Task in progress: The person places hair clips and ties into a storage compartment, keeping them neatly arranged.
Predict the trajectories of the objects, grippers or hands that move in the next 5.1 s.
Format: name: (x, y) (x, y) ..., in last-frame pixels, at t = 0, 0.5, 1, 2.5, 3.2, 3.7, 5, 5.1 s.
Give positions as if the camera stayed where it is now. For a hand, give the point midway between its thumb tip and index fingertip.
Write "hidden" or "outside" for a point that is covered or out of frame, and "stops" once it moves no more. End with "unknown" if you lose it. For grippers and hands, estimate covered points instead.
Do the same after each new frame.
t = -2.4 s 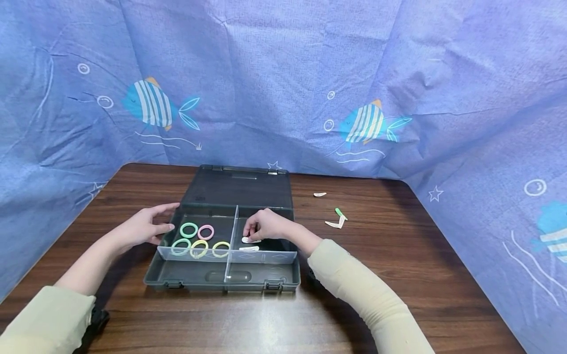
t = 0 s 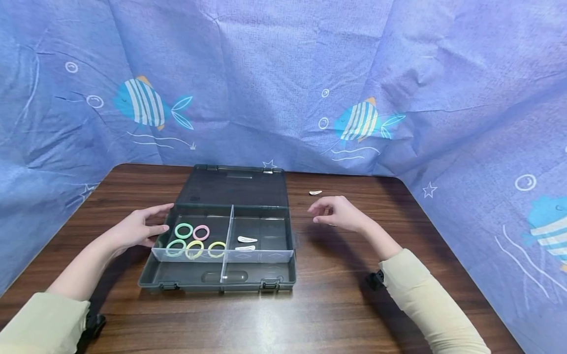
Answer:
white hair clip: (328, 223) (328, 223) (328, 223) (325, 224) (316, 216) (304, 210) (261, 214) (258, 216)
right hand: (312, 218) (325, 218) (326, 221) (320, 225) (313, 216) (299, 210) (255, 214) (252, 216)

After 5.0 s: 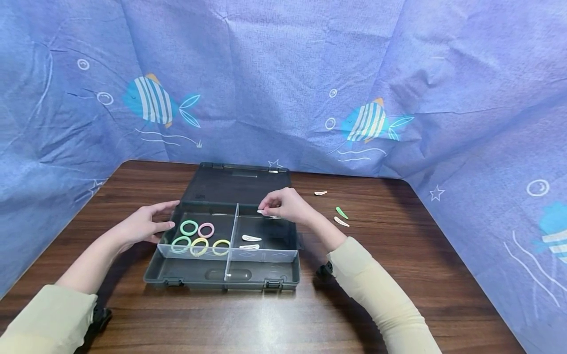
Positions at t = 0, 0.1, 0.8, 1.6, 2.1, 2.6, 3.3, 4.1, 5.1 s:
white hair clip: (267, 213) (263, 215) (255, 225) (252, 231) stops
right hand: (260, 213) (257, 215) (249, 224) (248, 231) (247, 231) (253, 226) (279, 220) (321, 213) (341, 218)

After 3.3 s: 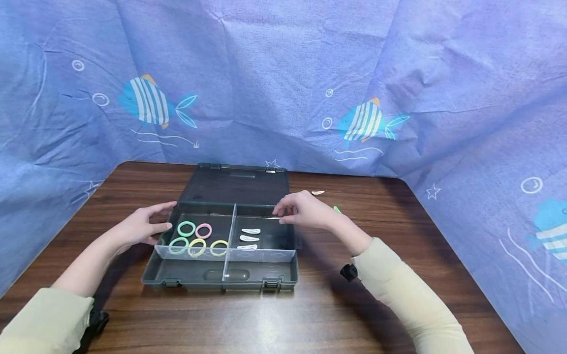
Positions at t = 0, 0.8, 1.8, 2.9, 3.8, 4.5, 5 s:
cream hair clip: (338, 221) (338, 221) (338, 221) (336, 221) (337, 220) (331, 213) (318, 207)
right hand: (276, 220) (318, 213) (338, 217) (335, 222) (336, 221) (330, 214) (318, 207)

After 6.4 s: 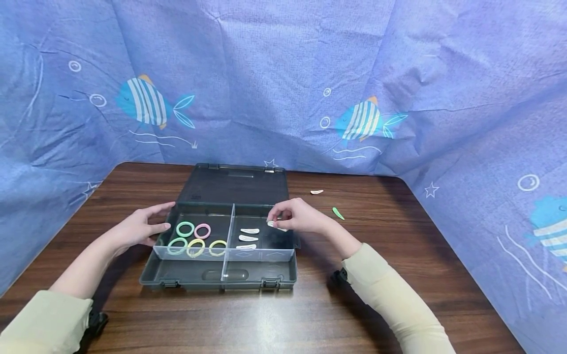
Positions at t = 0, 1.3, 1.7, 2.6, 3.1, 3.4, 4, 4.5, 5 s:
cream hair clip: (276, 225) (274, 247) stops
right hand: (269, 226) (267, 249) (266, 248) (273, 239) (292, 227) (305, 219) (325, 209) (336, 208) (338, 210)

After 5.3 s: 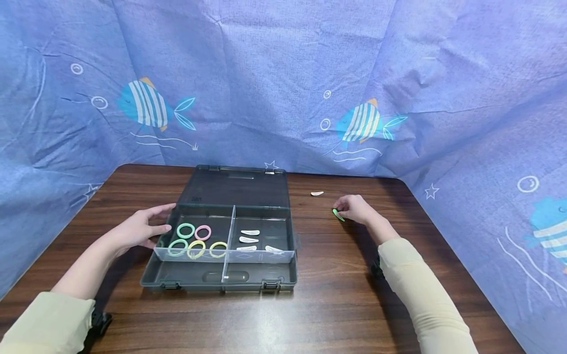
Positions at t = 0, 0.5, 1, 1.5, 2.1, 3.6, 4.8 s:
green hair clip: (338, 213) (337, 214) (336, 214) (336, 213) (333, 207) (299, 208) (274, 233)
right hand: (337, 213) (335, 215) (336, 216) (336, 213) (331, 207) (294, 205) (268, 233)

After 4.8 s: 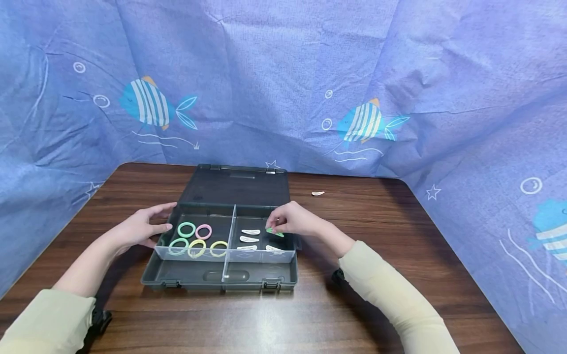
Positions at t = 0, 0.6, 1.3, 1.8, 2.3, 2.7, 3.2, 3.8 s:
right hand: (268, 232) (267, 241) (266, 240) (271, 232) (287, 212) (305, 199) (318, 193) (317, 189)

